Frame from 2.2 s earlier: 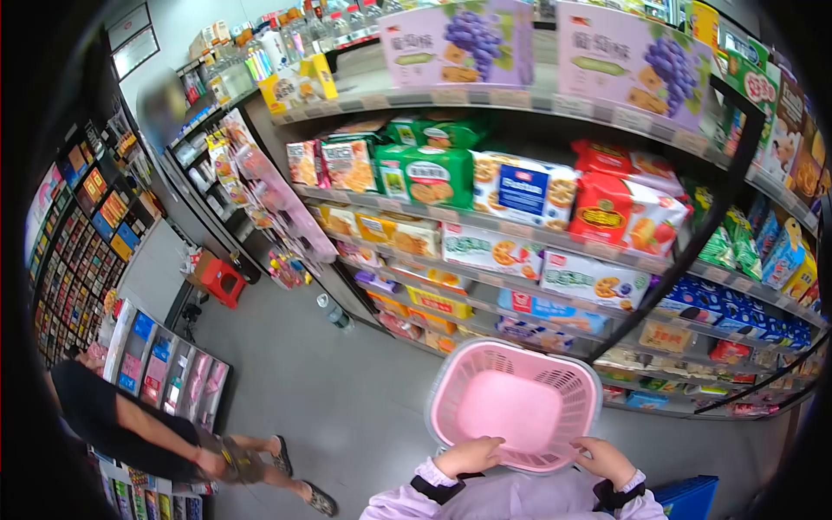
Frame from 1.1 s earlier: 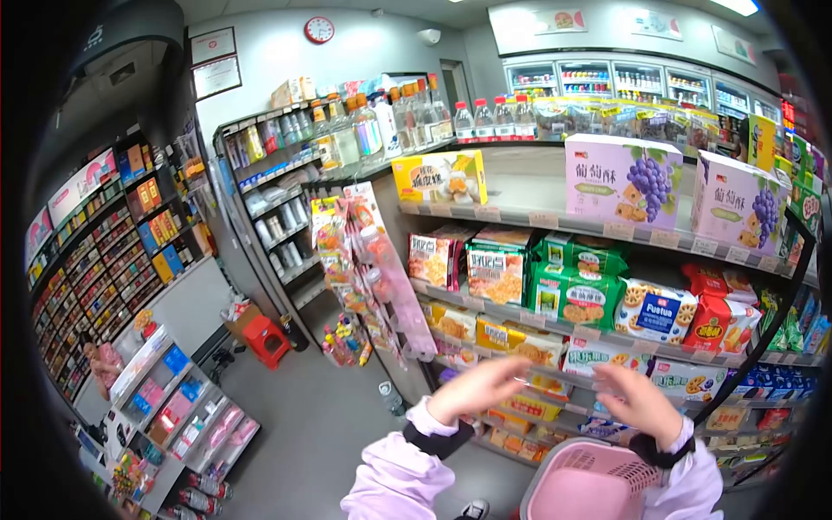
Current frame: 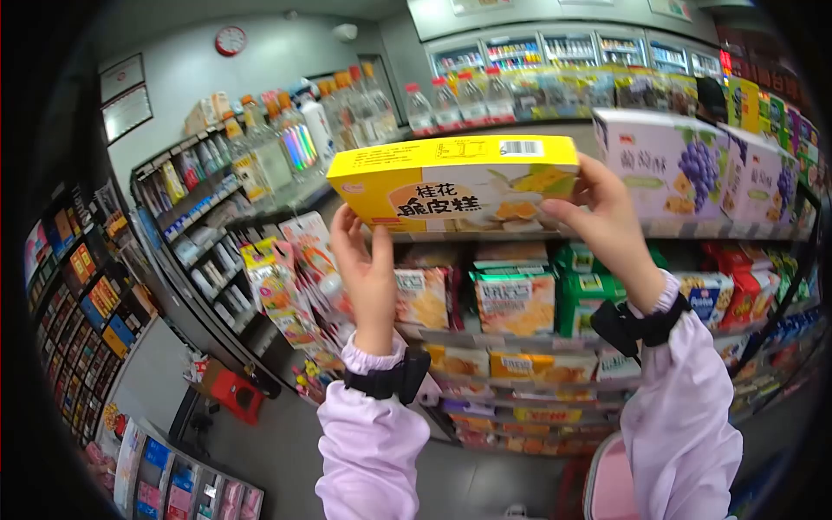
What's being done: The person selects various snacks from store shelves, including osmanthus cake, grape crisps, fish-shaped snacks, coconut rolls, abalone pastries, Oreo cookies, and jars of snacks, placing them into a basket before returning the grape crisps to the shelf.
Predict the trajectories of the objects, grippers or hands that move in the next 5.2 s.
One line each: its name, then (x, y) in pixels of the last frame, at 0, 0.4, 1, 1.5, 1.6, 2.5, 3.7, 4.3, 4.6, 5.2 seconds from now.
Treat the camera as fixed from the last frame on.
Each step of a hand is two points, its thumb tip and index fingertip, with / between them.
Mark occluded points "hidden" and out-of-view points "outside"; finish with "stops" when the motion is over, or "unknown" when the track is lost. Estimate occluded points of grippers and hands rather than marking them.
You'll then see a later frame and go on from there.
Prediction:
yellow osmanthus cake box: (455, 186) (624, 431) (648, 467) (625, 469) (626, 470) (689, 460) hidden hidden hidden hidden
purple grape crisp boxes: (660, 166) (660, 166) (660, 166) (660, 166) (660, 166) (658, 168) (664, 463) (636, 467) (644, 466) (713, 446)
left hand: (383, 227)/(349, 203) (571, 457)/(561, 425) (632, 477)/(630, 471) (627, 470)/(623, 464) (628, 469)/(624, 463) (632, 148)/(598, 147) (646, 463)/(640, 456) (613, 472)/(607, 470) (623, 473)/(614, 463) (752, 172)/(730, 159)
right hand: (546, 209)/(552, 159) (668, 443)/(675, 415) (674, 463)/(670, 459) (644, 471)/(640, 465) (644, 472)/(641, 467) (696, 171)/(711, 160) (678, 472)/(687, 463) (651, 464)/(647, 463) (660, 474)/(662, 464) (781, 202)/(788, 191)

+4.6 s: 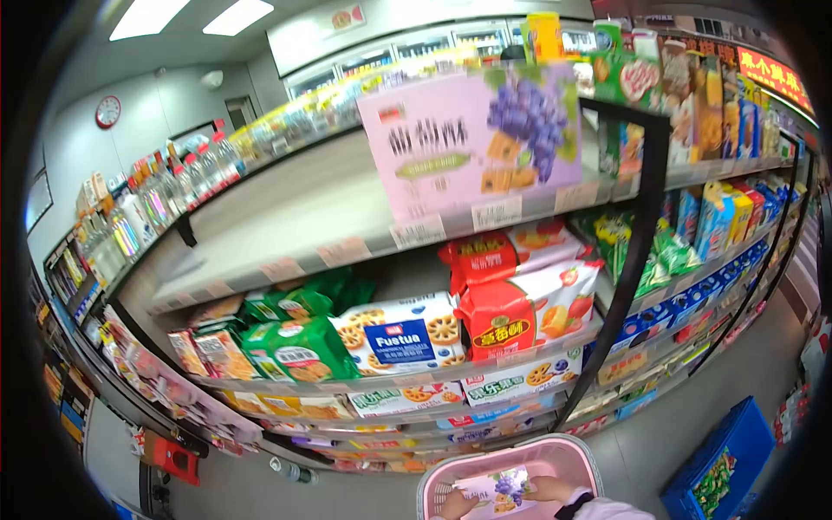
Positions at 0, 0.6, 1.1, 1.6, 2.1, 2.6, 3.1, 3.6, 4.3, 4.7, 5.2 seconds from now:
purple grape crisp boxes: (493, 493) (495, 513) (495, 513) (495, 513) hidden hidden hidden hidden hidden hidden hidden
purple grape crisp boxes: (473, 140) (475, 143) (462, 119) (487, 432) (494, 491) stops
green fish-shaped snack box: (627, 104) (627, 104) (627, 104) (627, 104) (627, 104) (627, 104) (627, 104) (627, 104) (631, 112) (724, 66) outside
left hand: (479, 497)/(470, 485) (418, 135)/(405, 131) (403, 137)/(390, 117) (440, 493)/(418, 460) (473, 496)/(473, 496) (470, 499)/(463, 487) outside (782, 205)/(771, 167) (621, 80)/(590, 58) (741, 44)/outside outside
right hand: (519, 500)/(529, 485) (532, 151)/(574, 126) (520, 130)/(536, 94) (536, 487)/(582, 417) (515, 488)/(529, 480) (514, 494)/(547, 472) outside (803, 283)/(800, 240) (668, 79)/(657, 50) unknown

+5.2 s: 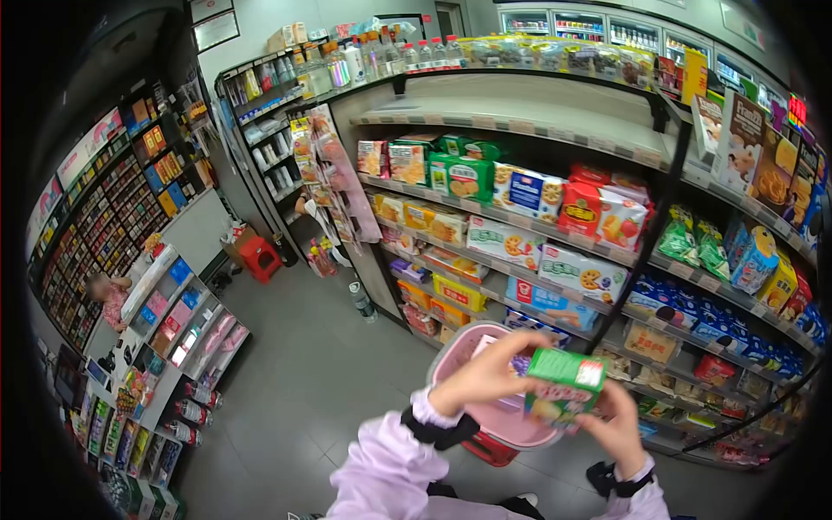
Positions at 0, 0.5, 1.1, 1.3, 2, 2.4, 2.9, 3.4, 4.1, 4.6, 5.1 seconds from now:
green fish-shaped snack box: (563, 387) (355, 343) (362, 205) (356, 133) (361, 94) stops
left hand: (540, 388)/(551, 343) (320, 361)/(330, 338) (336, 222)/(343, 206) (334, 150)/(339, 137) (354, 106)/(357, 97) (352, 113)/(348, 102) (386, 227)/(394, 227) (436, 395)/(450, 397) (567, 385)/(576, 384) (693, 304)/(699, 295) (719, 107)/(706, 93)
right hand: (577, 422)/(590, 384) (352, 359)/(367, 336) (359, 210)/(373, 192) (358, 141)/(368, 123) (364, 95)/(374, 86) (358, 103)/(375, 86) (404, 255)/(420, 250) (430, 457)/(451, 455) (610, 466)/(626, 454) (722, 383)/(726, 369) (789, 129)/(786, 115)

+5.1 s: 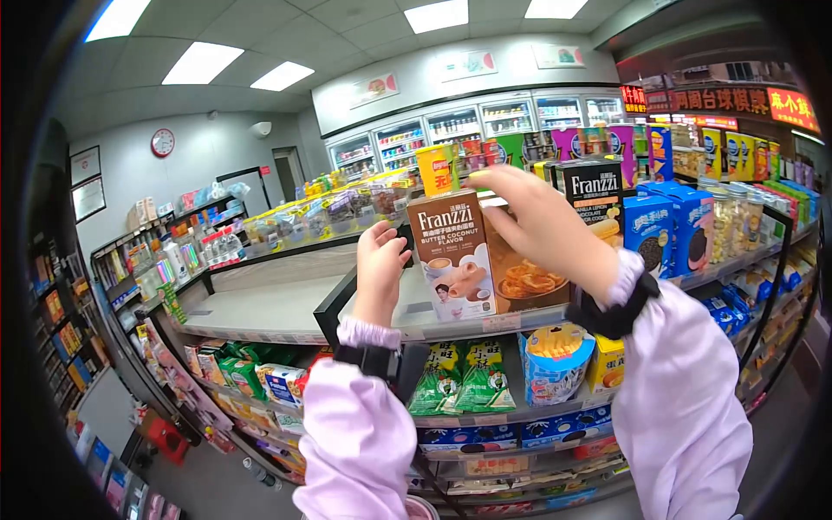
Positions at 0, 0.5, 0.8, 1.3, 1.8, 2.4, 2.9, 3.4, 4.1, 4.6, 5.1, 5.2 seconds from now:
brown Franzzi coconut roll boxes: (451, 256) (450, 258) (448, 257) (449, 254) (419, 239) (451, 365) outside outside (177, 430) (146, 304) (169, 295) (171, 296)
left hand: (399, 238)/(388, 224) (446, 231)/(451, 230) (443, 235)/(447, 233) (431, 228)/(428, 216) (383, 242)/(377, 212) (419, 362)/(403, 310) outside/(380, 511) outside (162, 434)/(162, 409) (144, 315)/(147, 287) (169, 303)/(169, 281) (170, 303)/(170, 282)
right hand: (487, 206)/(478, 184) (443, 220)/(445, 200) (446, 223)/(435, 191) (448, 219)/(431, 190) (418, 177)/(400, 146) (443, 298)/(446, 266) (418, 518)/(422, 499) outside/(230, 508) (173, 437)/(185, 415) (151, 310)/(159, 283) (171, 303)/(179, 276) (173, 303)/(182, 278)

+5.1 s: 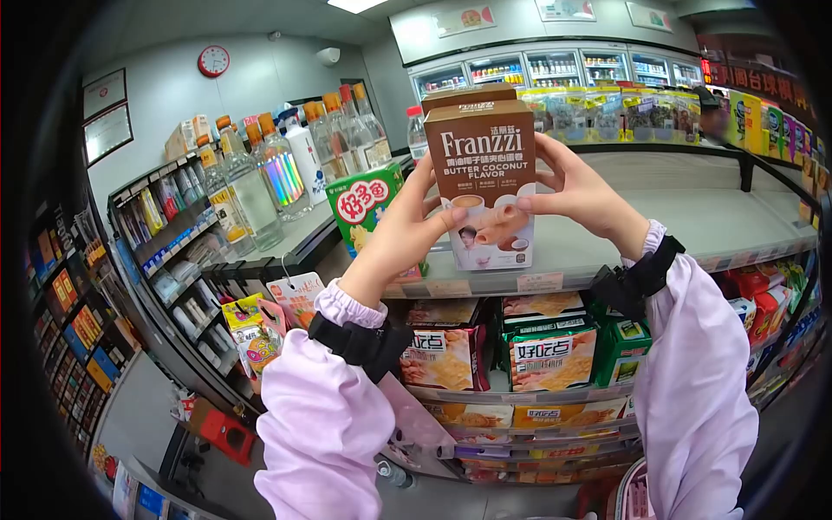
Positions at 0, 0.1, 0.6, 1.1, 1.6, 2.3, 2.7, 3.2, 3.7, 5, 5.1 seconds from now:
brown Franzzi coconut roll boxes: (484, 182) (479, 187) (485, 190) (481, 193) (490, 185) (466, 198) (519, 173) (529, 192) (539, 189) (515, 191) (515, 191)
left hand: (466, 211)/(444, 148) (456, 214)/(437, 155) (448, 220)/(438, 184) (450, 222)/(446, 190) (471, 214)/(452, 163) (447, 226)/(438, 190) (494, 205)/(475, 160) (522, 233)/(518, 206) (540, 217)/(543, 214) unknown
right hand: (522, 203)/(519, 133) (514, 205)/(512, 140) (499, 227)/(495, 175) (495, 241)/(492, 198) (519, 231)/(517, 173) (490, 245)/(495, 192) (541, 222)/(534, 172) (555, 232)/(545, 208) (539, 232)/(541, 221) unknown

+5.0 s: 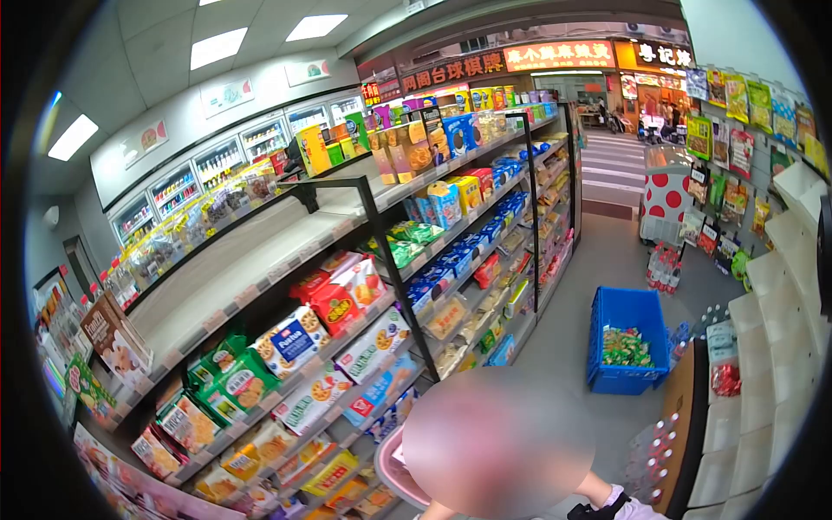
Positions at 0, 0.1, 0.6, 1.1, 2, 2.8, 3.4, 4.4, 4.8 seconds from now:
black Franzzi cookie box: (435, 135) (435, 135) (435, 135) (435, 135) (436, 132) (434, 133) (443, 105) (520, 229) (518, 282)
black Franzzi cookie box: hidden hidden hidden hidden hidden (415, 109) (444, 76) (509, 187) (503, 227)
left hand: (480, 479)/(482, 470) (512, 467)/(513, 456) (507, 379)/(506, 371) (490, 253)/(488, 247) (435, 113)/(423, 104) (436, 117)/(424, 108) (444, 86)/(431, 79) (525, 212)/(508, 198) (535, 254)/(506, 238)
right hand: (538, 476)/(534, 462) (567, 463)/(563, 450) (588, 369)/(581, 359) (549, 246)/(541, 243) (448, 104)/(441, 102) (425, 112)/(414, 106) (449, 71)/(443, 62) (517, 191)/(502, 171) (542, 229)/(496, 215)

